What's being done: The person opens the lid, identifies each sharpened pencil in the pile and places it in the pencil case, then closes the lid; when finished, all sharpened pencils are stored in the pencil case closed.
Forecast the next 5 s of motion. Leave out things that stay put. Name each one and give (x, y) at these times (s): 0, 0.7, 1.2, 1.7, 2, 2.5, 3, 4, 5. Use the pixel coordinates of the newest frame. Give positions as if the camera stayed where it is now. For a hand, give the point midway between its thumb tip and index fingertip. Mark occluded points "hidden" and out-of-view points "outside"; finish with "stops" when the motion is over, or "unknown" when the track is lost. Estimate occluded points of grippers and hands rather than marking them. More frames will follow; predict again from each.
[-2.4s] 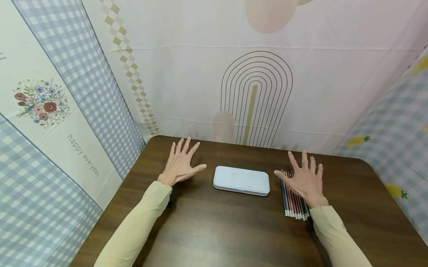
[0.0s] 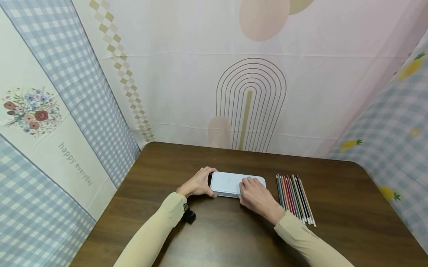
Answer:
pale blue pencil case lid: (238, 183) (238, 177) (239, 168) (239, 164) stops
right hand: (243, 190) (253, 180) (258, 166) (264, 156) (263, 155) (271, 159) (292, 179) (311, 204) (316, 204)

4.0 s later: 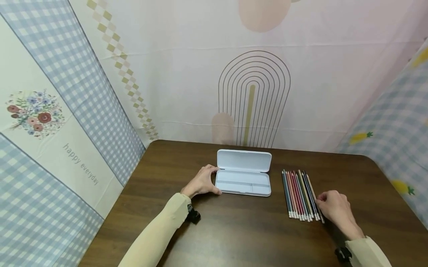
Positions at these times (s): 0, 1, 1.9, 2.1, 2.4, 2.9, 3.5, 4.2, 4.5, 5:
pale yellow pencil: (315, 197) (319, 191) (277, 178) (267, 178) (258, 178) (247, 179) (243, 180) hidden hidden hidden
right hand: (318, 201) (323, 200) (287, 186) (276, 184) (264, 181) (253, 180) (249, 180) (249, 181) (249, 181) (251, 176)

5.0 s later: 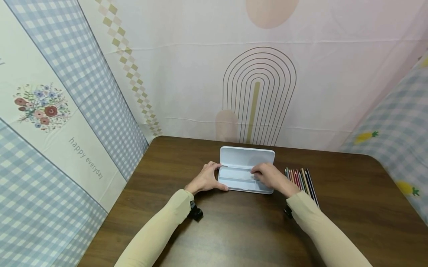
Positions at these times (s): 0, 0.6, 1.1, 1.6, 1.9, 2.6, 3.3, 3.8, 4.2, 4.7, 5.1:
black pencil: (312, 191) (312, 191) (312, 191) (312, 191) (312, 191) (313, 192) (314, 193) (310, 190) (296, 182) (274, 180) (258, 179)
right hand: (254, 174) (276, 173) (298, 183) (314, 192) (314, 198) (318, 201) (317, 201) (313, 199) (304, 192) (283, 185) (266, 182)

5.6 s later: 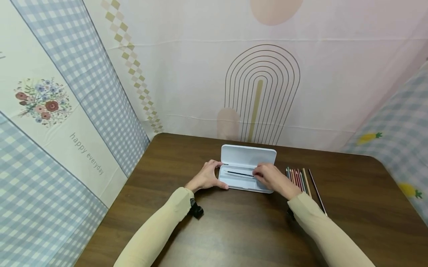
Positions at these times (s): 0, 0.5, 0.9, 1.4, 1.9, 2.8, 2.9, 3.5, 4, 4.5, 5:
right hand: (255, 176) (253, 177) (254, 177) (255, 178) (255, 176) (264, 174) (267, 175) (288, 185) (304, 198) (312, 203) (312, 203)

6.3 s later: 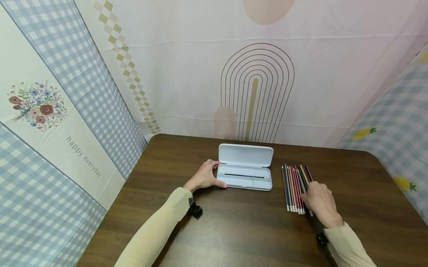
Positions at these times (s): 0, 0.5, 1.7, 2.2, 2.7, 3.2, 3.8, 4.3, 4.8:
green pencil: (304, 188) (302, 183) (267, 174) (256, 173) (246, 173) (243, 173) stops
right hand: (308, 198) (306, 192) (279, 179) (265, 174) (255, 171) (253, 173) (254, 174) (258, 171) (276, 179)

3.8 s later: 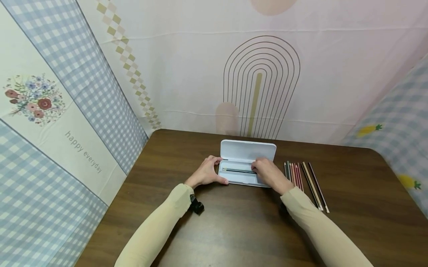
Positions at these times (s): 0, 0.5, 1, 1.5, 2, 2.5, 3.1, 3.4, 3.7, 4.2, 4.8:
red pencil: (302, 186) (302, 186) (302, 186) (302, 186) (302, 186) (304, 186) (304, 185) (304, 184) (304, 179) (295, 177) (281, 176)
right hand: (257, 171) (261, 168) (279, 176) (297, 188) (301, 192) (306, 196) (306, 196) (307, 195) (307, 192) (302, 186) (289, 182)

